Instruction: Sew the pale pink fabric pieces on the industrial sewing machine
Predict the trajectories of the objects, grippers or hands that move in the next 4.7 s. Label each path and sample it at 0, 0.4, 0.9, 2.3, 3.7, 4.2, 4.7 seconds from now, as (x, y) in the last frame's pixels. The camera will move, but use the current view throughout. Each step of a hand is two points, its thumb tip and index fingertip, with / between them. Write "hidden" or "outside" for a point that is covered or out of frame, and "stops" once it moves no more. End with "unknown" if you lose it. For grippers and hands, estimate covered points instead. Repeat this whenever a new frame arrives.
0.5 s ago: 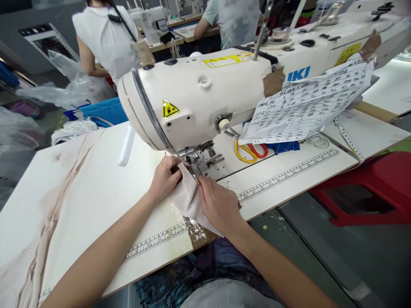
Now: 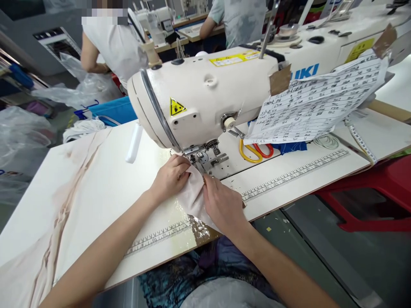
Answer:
pale pink fabric piece: (193, 195) (205, 223) (206, 218) (204, 211) (195, 193) (178, 171) (175, 167)
metal thread snips: (213, 203) (231, 240) (237, 241) (224, 222) (219, 217) (239, 220) (239, 218)
left hand: (186, 169)/(192, 172) (190, 176)/(197, 172) (192, 185)/(200, 174) (199, 195)/(201, 178) stops
right hand: (209, 186)/(205, 177) (236, 245)/(224, 236) (236, 243)/(223, 232) (225, 223)/(214, 214) (219, 220)/(211, 207) (234, 223)/(227, 211) (234, 220)/(228, 210)

